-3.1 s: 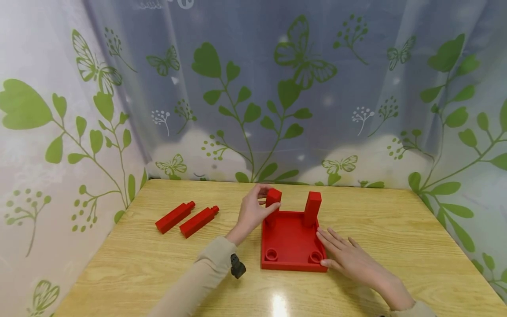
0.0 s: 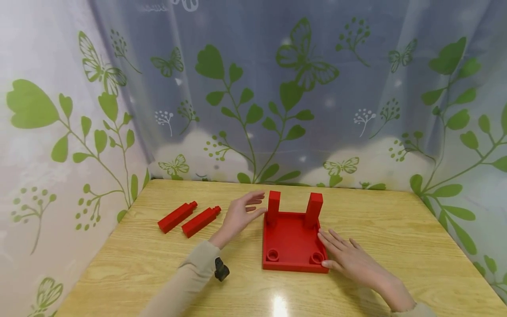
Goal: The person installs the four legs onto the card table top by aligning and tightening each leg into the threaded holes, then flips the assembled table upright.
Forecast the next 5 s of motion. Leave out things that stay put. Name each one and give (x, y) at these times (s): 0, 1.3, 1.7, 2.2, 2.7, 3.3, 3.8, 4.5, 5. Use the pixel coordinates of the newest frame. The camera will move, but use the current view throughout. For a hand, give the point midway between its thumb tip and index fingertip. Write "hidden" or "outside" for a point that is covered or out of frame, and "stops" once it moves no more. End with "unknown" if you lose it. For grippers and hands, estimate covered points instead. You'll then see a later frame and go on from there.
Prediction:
red table leg: (200, 221) (202, 219) (201, 217) (203, 208) (216, 206) (266, 206) (309, 221) (322, 243) (323, 244)
left hand: (265, 199) (201, 219) (199, 216) (206, 201) (221, 194) (268, 193) (310, 209) (325, 229) (328, 230)

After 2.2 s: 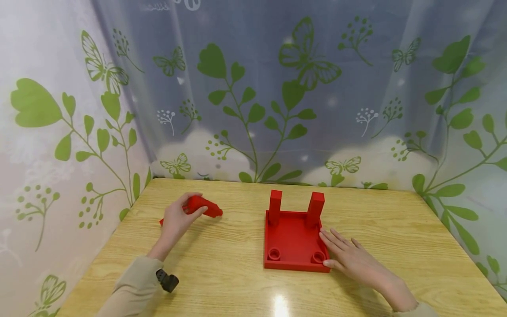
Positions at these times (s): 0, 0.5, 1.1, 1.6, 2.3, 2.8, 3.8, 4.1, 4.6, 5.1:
red table leg: (204, 207) (217, 205) (267, 205) (311, 220) (323, 243) stops
left hand: (208, 200) (222, 193) (270, 192) (312, 208) (326, 228) (330, 229) (326, 228) stops

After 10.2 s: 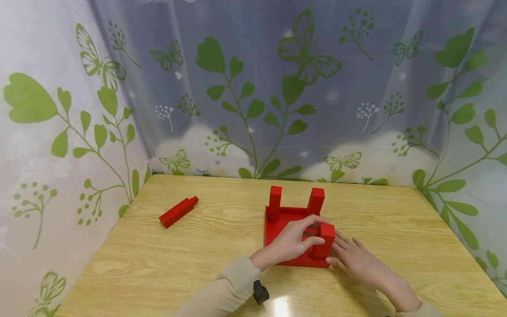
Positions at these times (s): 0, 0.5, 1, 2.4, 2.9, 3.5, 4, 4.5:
red table leg: (178, 212) (178, 212) (178, 212) (178, 210) (178, 210) (182, 197) (199, 198) (223, 203)
left hand: (324, 228) (317, 225) (284, 220) (181, 208) (178, 210) (184, 192) (202, 188) (226, 193)

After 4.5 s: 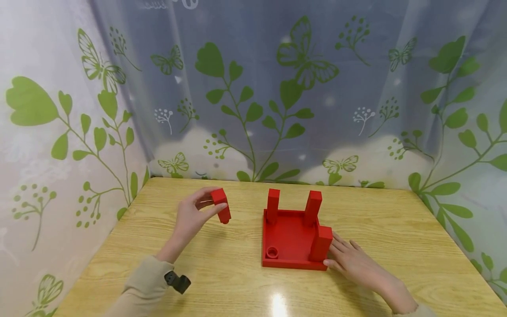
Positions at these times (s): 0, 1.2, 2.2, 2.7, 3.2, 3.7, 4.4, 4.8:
red table leg: (221, 205) (272, 233) (273, 239) stops
left hand: (225, 196) (277, 219) (282, 223) (278, 225) (277, 221) (281, 223) stops

